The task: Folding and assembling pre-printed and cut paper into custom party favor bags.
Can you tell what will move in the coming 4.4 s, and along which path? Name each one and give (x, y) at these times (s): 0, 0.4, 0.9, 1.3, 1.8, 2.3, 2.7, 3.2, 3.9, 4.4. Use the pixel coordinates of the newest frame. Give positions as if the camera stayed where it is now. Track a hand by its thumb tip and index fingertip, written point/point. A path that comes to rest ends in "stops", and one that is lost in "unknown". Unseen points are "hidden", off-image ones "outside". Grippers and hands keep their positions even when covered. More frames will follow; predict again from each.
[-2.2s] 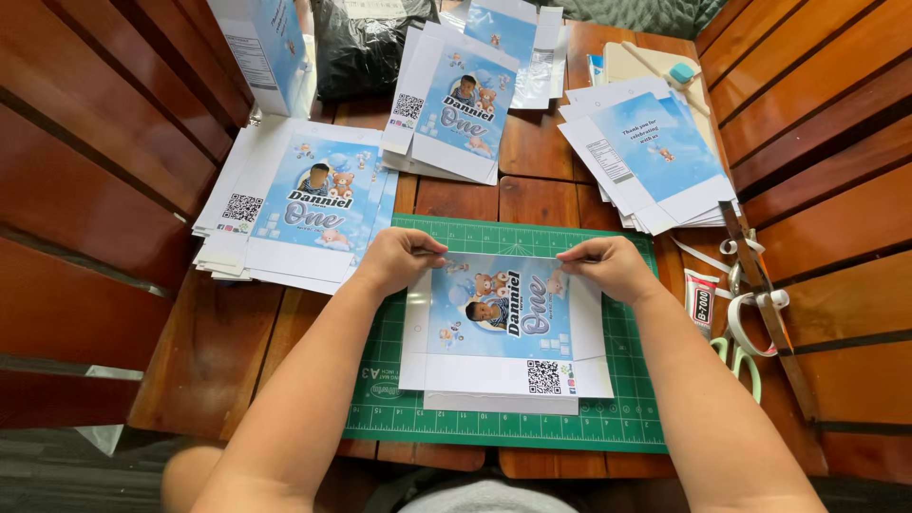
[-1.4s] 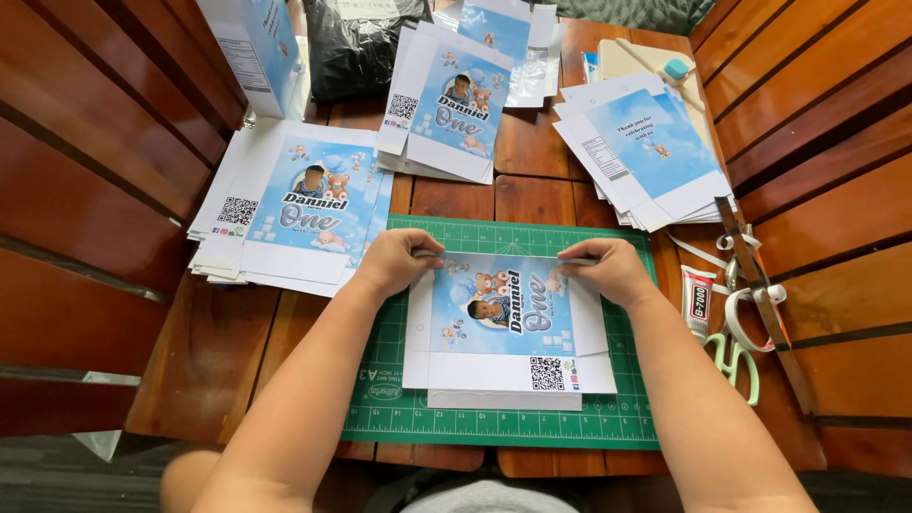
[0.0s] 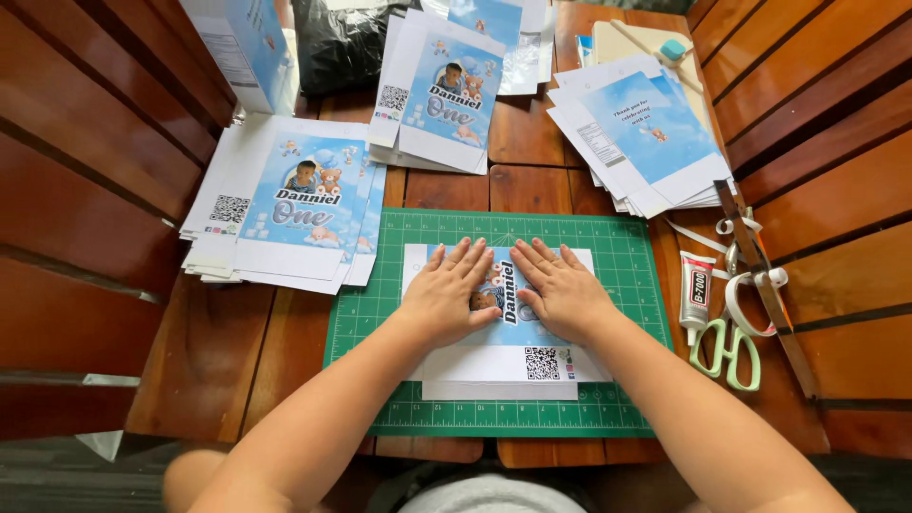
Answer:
blue and white printed paper favor bag: (500, 318) (506, 318) (506, 314) (502, 315) (504, 314) (509, 305) stops
left hand: (503, 315)/(490, 254) (501, 314)/(480, 249) (474, 282)/(444, 229) (409, 359)/(399, 331) (416, 355)/(409, 333) (432, 380)/(390, 284) (459, 365)/(429, 295) (455, 337)/(430, 292) (456, 331)/(426, 275) (457, 293)/(434, 265)
right hand: (516, 294)/(511, 253) (531, 288)/(527, 247) (576, 276)/(574, 245) (619, 354)/(621, 334) (609, 360)/(598, 336) (641, 312)/(627, 284) (645, 302)/(626, 279) (617, 329)/(628, 270) (606, 326)/(622, 277) (599, 293)/(623, 255)

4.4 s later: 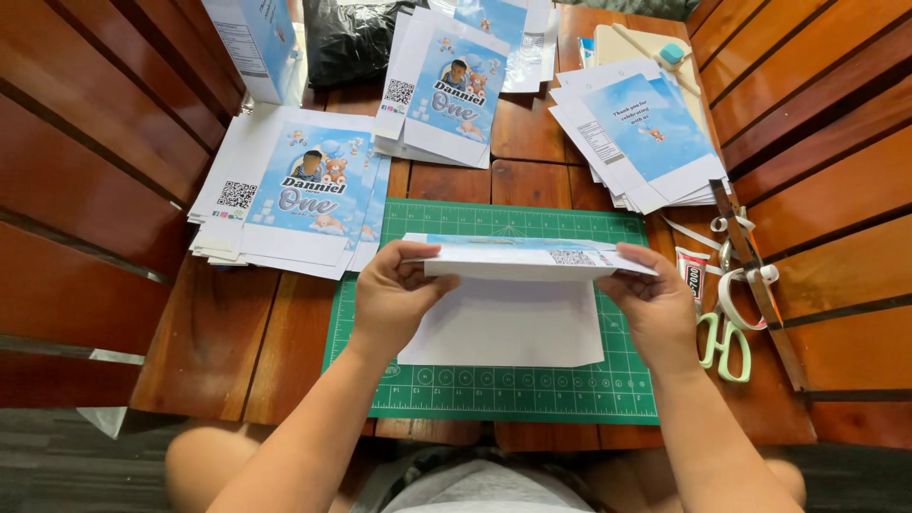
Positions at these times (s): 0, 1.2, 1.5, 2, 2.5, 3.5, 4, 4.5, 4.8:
blue and white printed paper favor bag: (509, 288) (491, 251) stops
left hand: (457, 280)/(435, 252) (452, 186)/(425, 158) (452, 182)/(425, 154) (449, 184)/(424, 157) (451, 189)/(429, 160) (444, 217)/(424, 182) stops
right hand: (596, 284)/(620, 248) (548, 316)/(577, 257) (540, 362)/(507, 328) (536, 357)/(502, 348) (524, 338)/(511, 321) (528, 327)/(523, 314) (553, 302)/(575, 249) (541, 306)/(566, 252) (542, 295)/(563, 245)

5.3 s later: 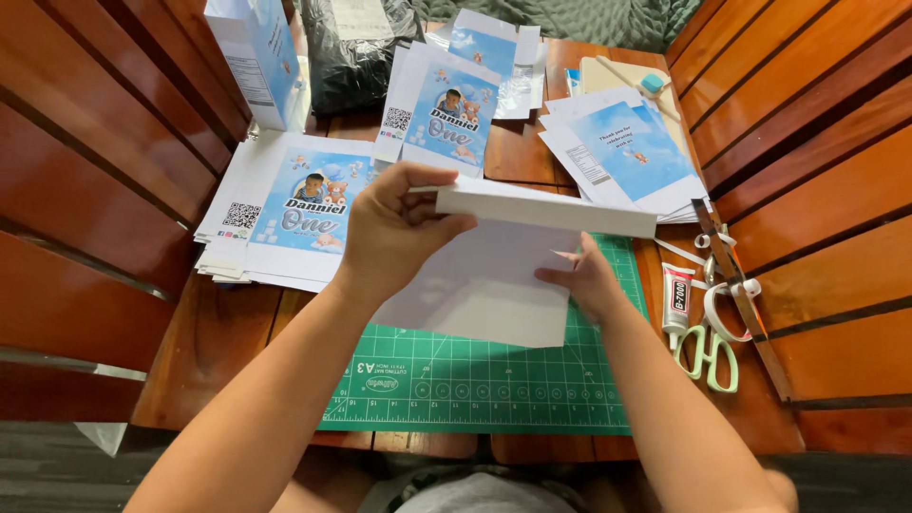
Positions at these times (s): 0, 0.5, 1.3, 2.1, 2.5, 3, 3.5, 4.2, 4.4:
blue and white printed paper favor bag: (499, 256) (471, 253) (505, 248) (503, 261) (505, 255) stops
left hand: (469, 219)/(449, 177) (431, 187)/(405, 160) (444, 242)/(432, 198) (419, 225)/(438, 216) (399, 199)/(446, 220) (449, 251)/(448, 217) (449, 263)/(447, 218) stops
right hand: (537, 273)/(561, 235) (542, 405)/(530, 316) (585, 285)/(593, 275) (595, 287)/(617, 234) (596, 270)/(617, 207) (597, 265)/(614, 211) (595, 263)/(599, 225) (586, 265)/(599, 222) (584, 265)/(600, 222)

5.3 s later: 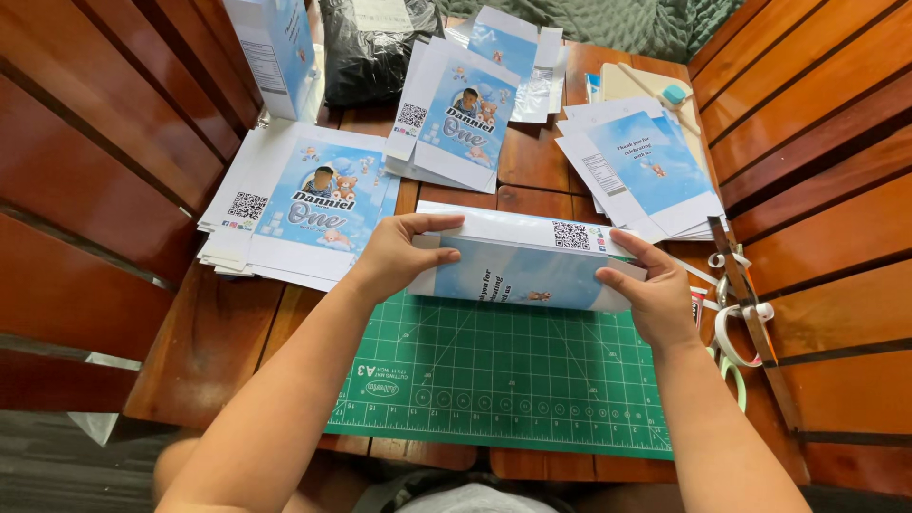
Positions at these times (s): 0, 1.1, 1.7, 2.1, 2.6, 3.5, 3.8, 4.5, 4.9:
blue and white printed paper favor bag: (520, 258) (521, 257) (520, 256) (521, 256) (520, 255) (521, 255) (522, 256) (528, 258) (542, 252)
left hand: (462, 254)/(460, 215) (463, 252)/(462, 217) (464, 253)/(463, 216) (463, 252)/(462, 215) (464, 253)/(462, 215) (465, 251)/(463, 217) (466, 251)/(464, 218) (462, 244)/(459, 226) (467, 239)/(464, 237)
right hand: (594, 271)/(616, 227) (596, 268)/(620, 223) (596, 269)/(618, 227) (598, 271)/(619, 228) (598, 269)/(619, 228) (597, 265)/(617, 231) (597, 267)/(617, 233) (594, 263)/(609, 244) (636, 266)/(641, 258)

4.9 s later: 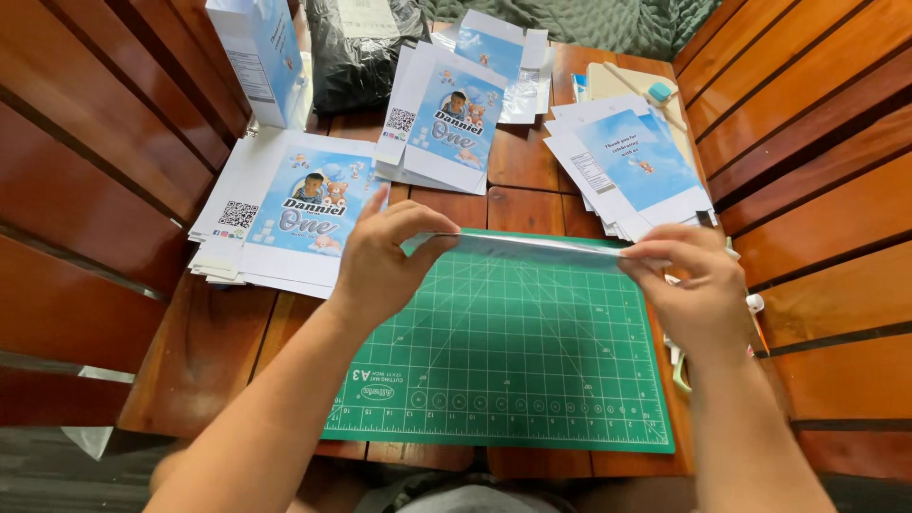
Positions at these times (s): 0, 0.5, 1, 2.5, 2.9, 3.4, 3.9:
blue and white printed paper favor bag: (530, 251) (504, 332) (503, 329) (502, 340) (509, 324) (496, 314) (495, 315)
left hand: (456, 240)/(452, 239) (453, 262)/(455, 252) (507, 296)/(511, 276) (490, 306)/(479, 254) (495, 322)/(503, 290) (529, 349)/(526, 298) (530, 366)/(525, 299)
right hand: (624, 261)/(629, 253) (564, 281)/(566, 268) (558, 282)/(557, 271) (514, 296)/(518, 280) (550, 310)/(569, 267) (547, 362)/(566, 307) (541, 282)/(573, 278)

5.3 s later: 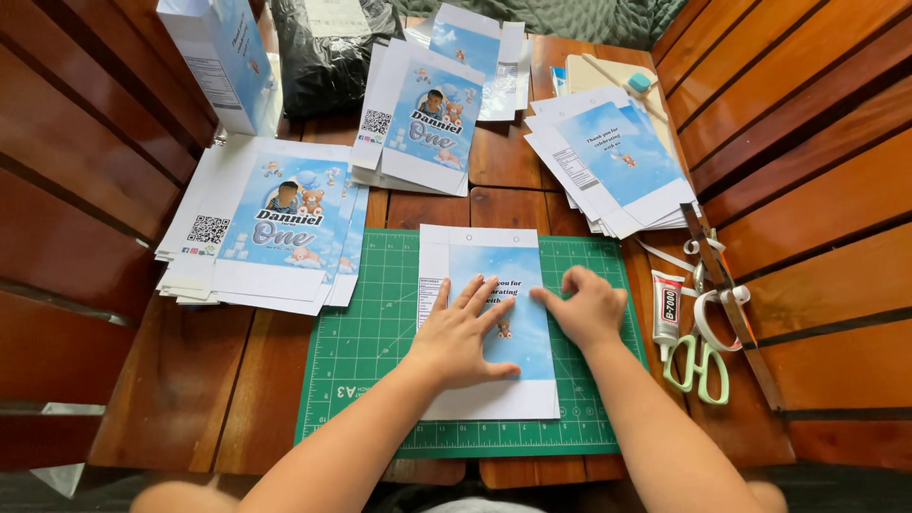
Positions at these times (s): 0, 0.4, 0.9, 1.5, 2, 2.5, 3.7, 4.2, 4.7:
left hand: (522, 372)/(514, 301) (523, 370)/(513, 300) (523, 372)/(515, 300) (486, 345)/(465, 263) (448, 246)/(424, 200) (449, 270)/(415, 227) (446, 375)/(417, 299) (450, 295)/(404, 246) (442, 242)/(395, 207)
right hand: (532, 292)/(567, 295) (529, 249)/(557, 263) (539, 363)/(574, 355) (483, 296)/(481, 279) (467, 307)/(474, 290) stops

